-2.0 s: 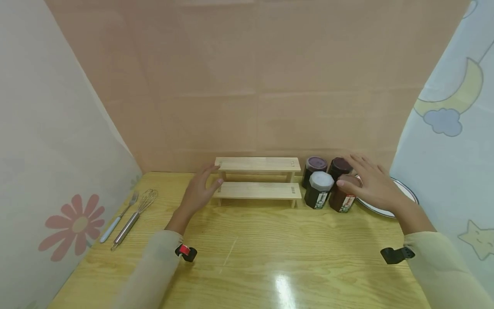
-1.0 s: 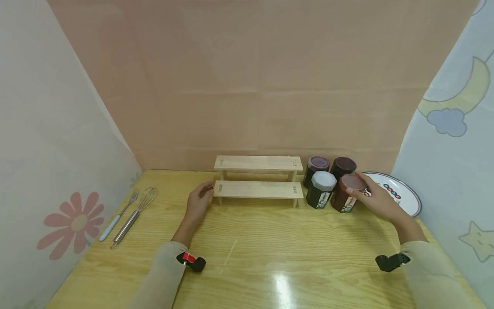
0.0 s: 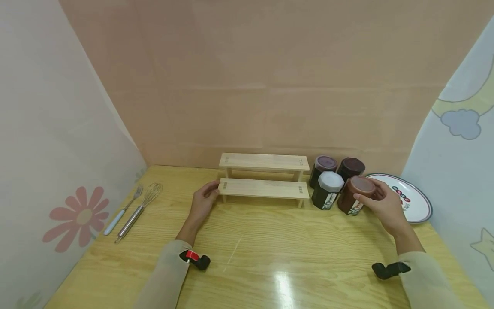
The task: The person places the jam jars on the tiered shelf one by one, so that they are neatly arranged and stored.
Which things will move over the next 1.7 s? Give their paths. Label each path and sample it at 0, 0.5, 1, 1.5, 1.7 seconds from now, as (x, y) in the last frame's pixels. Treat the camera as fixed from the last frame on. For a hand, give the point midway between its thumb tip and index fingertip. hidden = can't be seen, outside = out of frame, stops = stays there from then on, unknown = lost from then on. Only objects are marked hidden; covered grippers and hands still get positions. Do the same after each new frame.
red jam jar: (356, 196) (368, 189) (371, 168) (341, 161) (325, 158)
right hand: (368, 188) (383, 179) (384, 158) (351, 148) (333, 145)

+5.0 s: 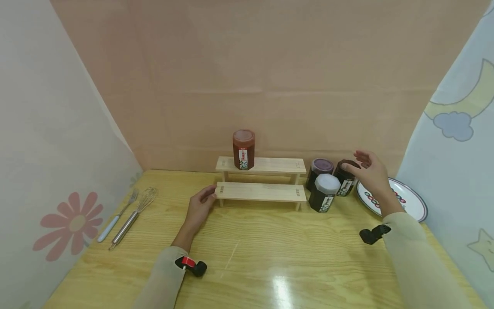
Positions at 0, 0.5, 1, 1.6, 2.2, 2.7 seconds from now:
dark jam jar with maroon lid: (345, 178) (346, 178) (346, 178) (350, 175) (358, 160) (351, 154)
right hand: (356, 156) (358, 167) (355, 168) (359, 165) (368, 151) (361, 144)

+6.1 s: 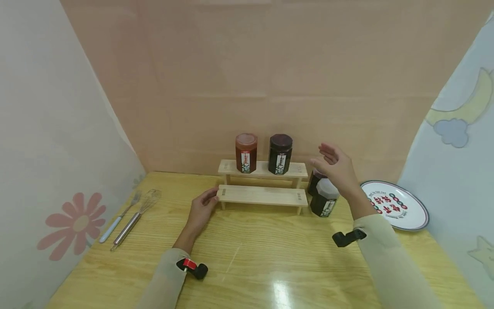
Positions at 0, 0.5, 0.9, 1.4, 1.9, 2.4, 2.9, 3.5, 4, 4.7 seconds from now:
dark jam jar with white lid: (324, 198) (324, 198) (325, 197) (325, 197) (327, 198) (328, 192) (309, 187) (281, 187) (264, 187) (256, 186)
right hand: (322, 151) (338, 174) (338, 184) (336, 189) (339, 189) (340, 182) (316, 176) (287, 178) (269, 177) (260, 176)

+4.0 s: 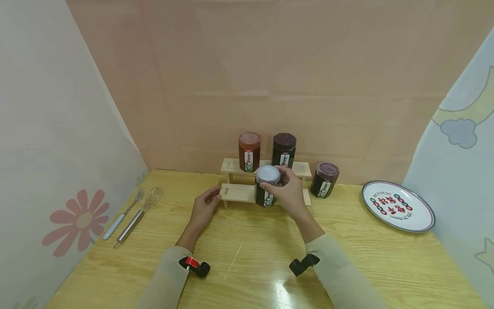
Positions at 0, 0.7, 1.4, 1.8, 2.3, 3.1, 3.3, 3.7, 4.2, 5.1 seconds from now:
dark jam jar with white lid: (267, 186) (259, 185) (253, 183) (248, 181) stops
right hand: (272, 176) (263, 175) (260, 173) (256, 171) (255, 171) (317, 160) (331, 157) (338, 157) (337, 166) (334, 172)

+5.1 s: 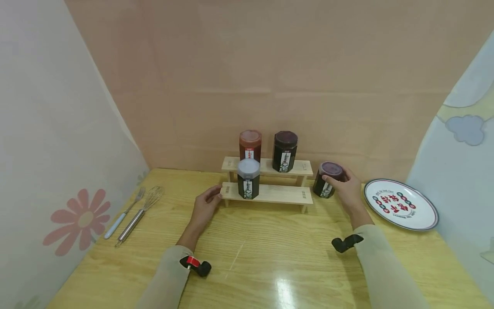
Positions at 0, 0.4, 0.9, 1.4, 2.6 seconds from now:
dark jam jar with purple lid: (328, 180) (333, 181) (335, 182) (328, 180) (303, 186)
right hand: (336, 170) (342, 171) (344, 171) (335, 170) (315, 176)

